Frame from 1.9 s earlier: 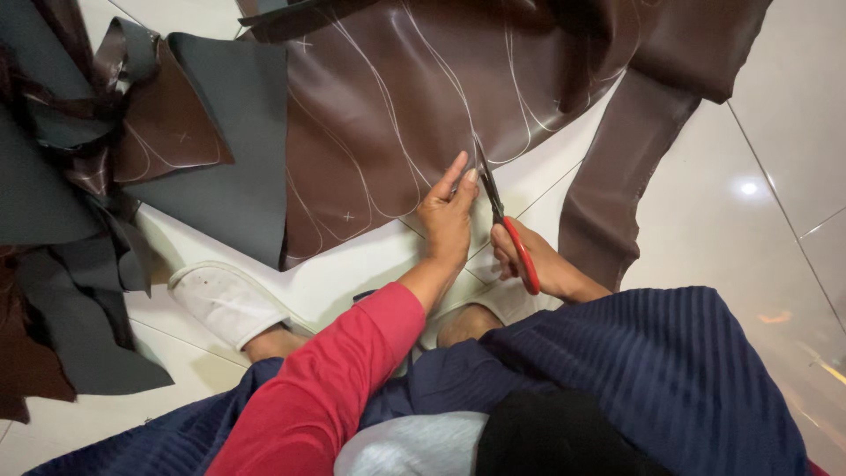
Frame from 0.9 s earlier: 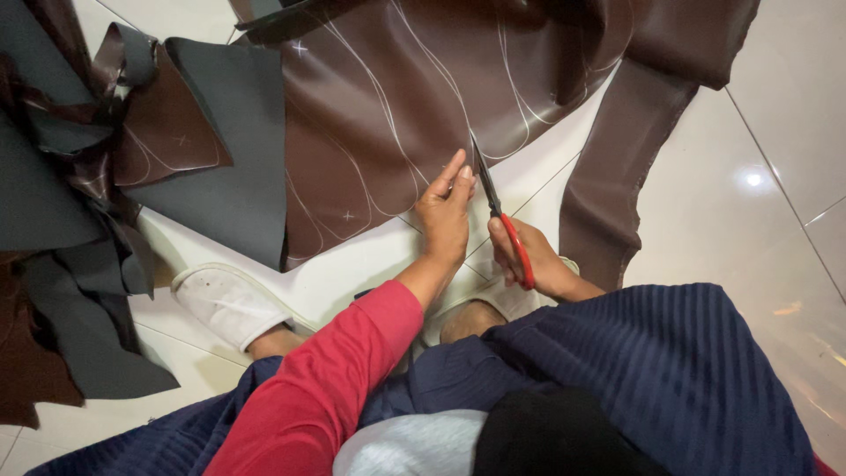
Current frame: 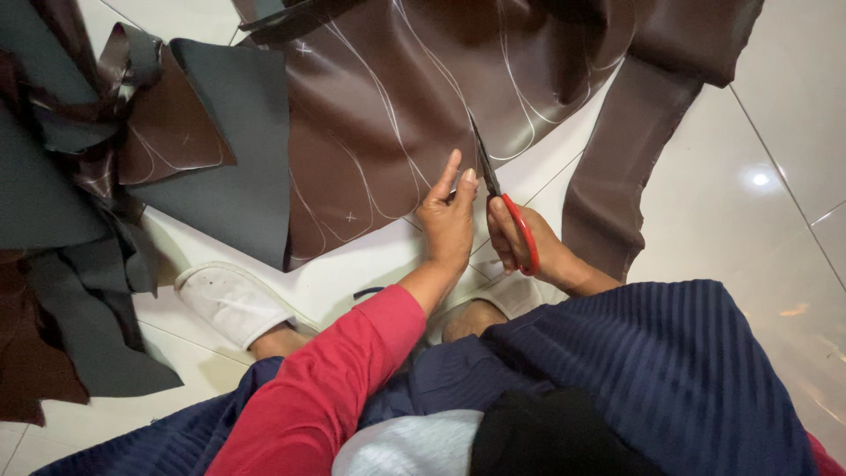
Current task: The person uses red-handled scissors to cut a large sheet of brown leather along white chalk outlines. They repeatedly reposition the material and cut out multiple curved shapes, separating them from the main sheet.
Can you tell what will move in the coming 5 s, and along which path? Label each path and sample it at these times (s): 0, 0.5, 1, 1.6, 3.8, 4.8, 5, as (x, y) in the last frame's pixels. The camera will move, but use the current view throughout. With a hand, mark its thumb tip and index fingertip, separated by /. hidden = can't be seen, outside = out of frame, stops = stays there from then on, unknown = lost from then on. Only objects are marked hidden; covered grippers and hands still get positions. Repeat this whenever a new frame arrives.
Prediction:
red-handled scissors: (498, 194) (503, 196) (519, 184) (547, 182) hidden (698, 99) (699, 124)
large brown leather sheet: (555, 63) (560, 64) (577, 66) (598, 61) (587, 46) (683, 88) (705, 93)
chalk-marked leather strip with grey backing: (293, 152) (295, 152) (308, 162) (313, 163) (316, 202) (289, 197) (289, 197)
left hand: (472, 176)/(458, 152) (470, 176)/(459, 154) (487, 190)/(475, 167) (491, 196)/(484, 175) (350, 187)/(320, 134) (479, 46)/outside unknown
right hand: (498, 197)/(497, 236) (503, 198)/(506, 239) (523, 184)/(524, 236) (546, 190)/(562, 226) unknown

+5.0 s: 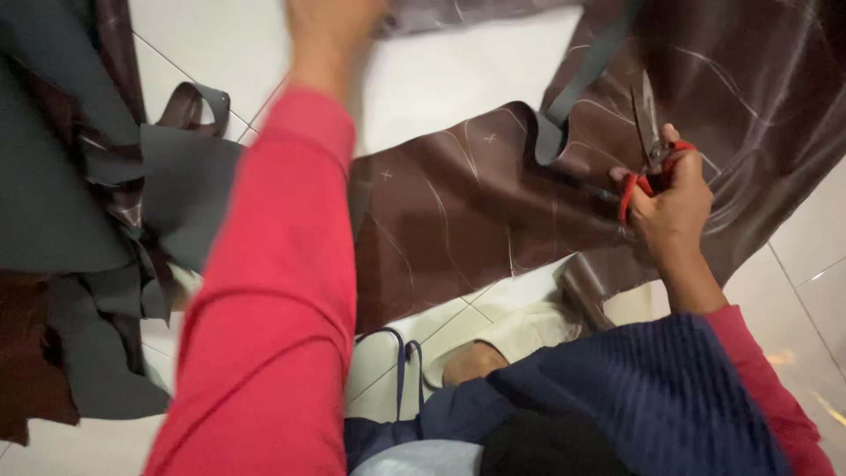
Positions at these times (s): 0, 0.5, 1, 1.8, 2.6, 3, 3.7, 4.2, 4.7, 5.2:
red-handled scissors: (653, 159) (524, 201) (575, 165) (491, 270) (485, 211) (485, 209) (477, 207) (474, 206) (462, 180) (459, 177)
large brown leather sheet: (661, 132) (653, 144) (635, 143) (605, 156) (586, 146) (583, 140) (583, 135) (579, 131) (581, 118) (578, 110)
chalk-marked leather strip with grey backing: (370, 231) (317, 229) (313, 194) (318, 195) (321, 204) (319, 205) (313, 204) (311, 204) stops
folded brown and grey leather piece: (353, 18) outside stops
right hand: (615, 173)/(670, 143) (524, 223)/(549, 188) (545, 184)/(561, 175) (486, 278)/(479, 298) (484, 218)/(492, 249) (482, 214)/(494, 249) (472, 213)/(483, 247) (466, 211)/(479, 246) (459, 188)/(473, 221) (455, 184)/(467, 221)

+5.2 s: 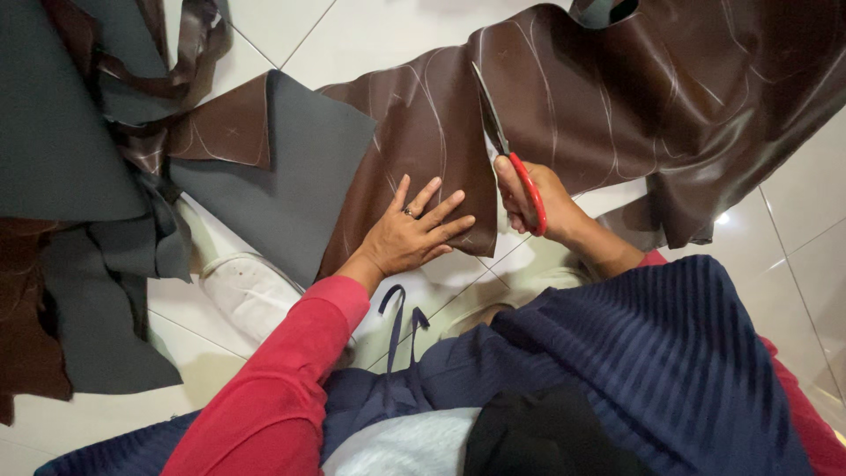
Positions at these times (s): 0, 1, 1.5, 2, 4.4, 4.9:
red-handled scissors: (505, 151) (534, 170) (493, 209) (439, 262) (727, 137) (600, 220)
large brown leather sheet: (621, 93) (647, 100) (641, 108) (605, 121) (566, 133) (504, 121)
chalk-marked leather strip with grey backing: (341, 169) (332, 114) (34, 185) hidden (265, 189) (265, 189)
left hand: (451, 251)/(471, 220) (366, 136)/(377, 104) (79, 21)/outside unknown
right hand: (502, 157)/(508, 194) (513, 177)/(519, 199) (496, 224)/(518, 188) (459, 263)/(452, 239) (678, 167)/(697, 163) (582, 244)/(609, 238)

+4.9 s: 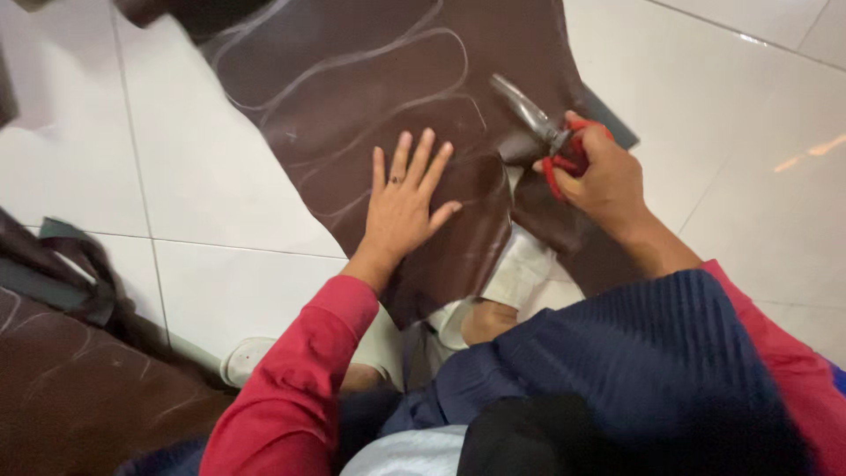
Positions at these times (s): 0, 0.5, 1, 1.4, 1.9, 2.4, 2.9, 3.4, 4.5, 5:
red-handled scissors: (555, 139) (632, 198) (546, 251) (529, 199) (526, 200) (525, 198) (523, 191) (518, 176) (514, 150) (508, 150)
large brown leather sheet: (390, 112) (401, 119) (400, 125) (405, 130) (408, 135) (409, 133) (409, 134) (414, 135) (402, 80) (444, 39)
left hand: (451, 206)/(439, 148) (498, 261)/(491, 239) (466, 266)/(465, 254) (494, 282)/(490, 264) (502, 285)/(500, 270) (500, 283)/(498, 270) (500, 289)/(500, 274) (500, 293)/(500, 280) (437, 219)/(437, 206) (489, 123)/(481, 83)
right hand: (548, 175)/(576, 151) (602, 215)/(632, 210) (550, 269)/(544, 277) (531, 215)/(532, 239) (527, 212)/(533, 236) (525, 211)/(537, 239) (521, 200)/(530, 232) (514, 187)/(525, 220) (511, 158)/(514, 194) (507, 159)/(509, 191)

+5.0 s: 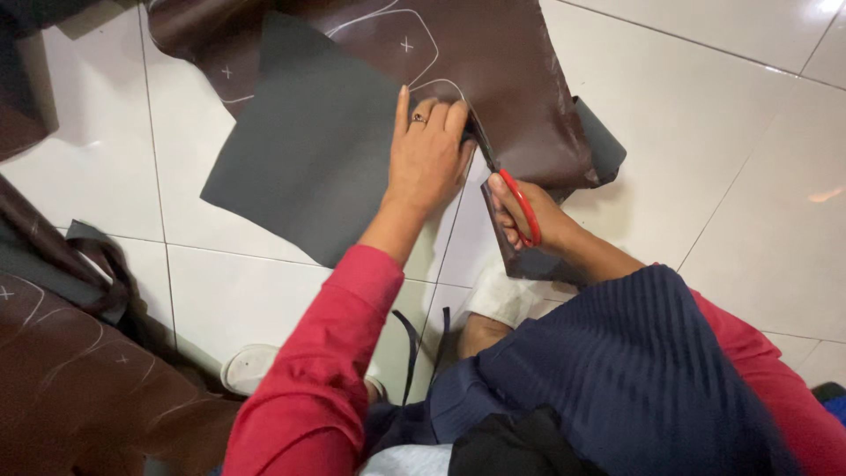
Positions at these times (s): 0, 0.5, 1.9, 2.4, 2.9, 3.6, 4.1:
red-handled scissors: (497, 168) (495, 139) (497, 142) (500, 146) (492, 129) (494, 125) (496, 119)
large brown leather sheet: (430, 66) (410, 68) stops
left hand: (475, 143)/(466, 106) (477, 155)/(467, 155) (479, 170)/(468, 173) (477, 173)/(464, 161) (485, 194)/(470, 187) (492, 212)/(480, 196) (495, 226)/(484, 210)
right hand: (494, 177)/(499, 208) (491, 147)/(497, 181) (497, 149)/(503, 184) (496, 154)/(510, 187) (493, 138)/(499, 173) (492, 134)/(498, 171) (494, 129)/(499, 163)

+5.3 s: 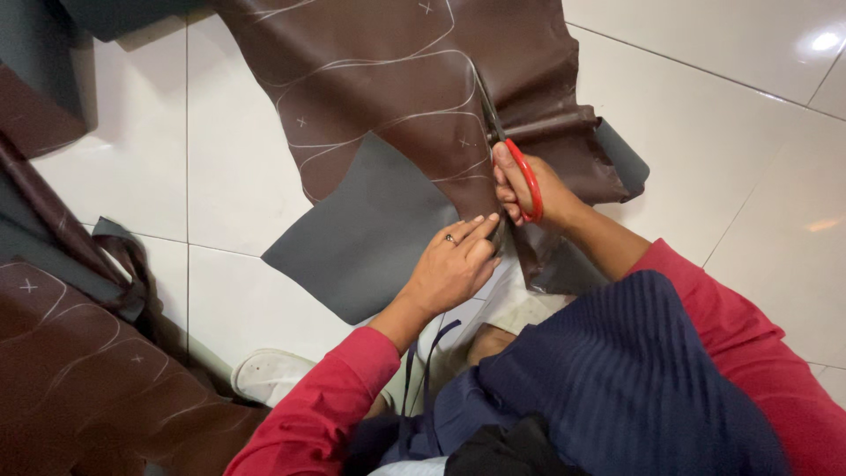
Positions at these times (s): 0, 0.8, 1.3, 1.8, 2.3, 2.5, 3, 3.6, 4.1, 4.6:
red-handled scissors: (504, 138) (493, 116) (488, 98) (490, 82) (490, 60) (490, 60) (490, 45) stops
large brown leather sheet: (423, 93) (407, 92) (404, 88) (407, 87) (404, 69) (403, 62) (397, 57) (399, 65) (390, 49) outside
left hand: (497, 262)/(489, 245) (491, 275)/(480, 262) (489, 280)/(480, 266) (487, 289)/(480, 273) (489, 296)/(481, 285) (488, 295)/(482, 283) (483, 296)/(475, 282) (486, 297)/(479, 283) (417, 206)/(403, 199) (450, 106)/(430, 45)
right hand: (500, 145)/(502, 183) (487, 123)/(490, 164) (483, 103)/(486, 148) (484, 89)/(486, 134) (488, 68)/(487, 116) (487, 69)/(487, 116) (489, 54)/(487, 101) stops

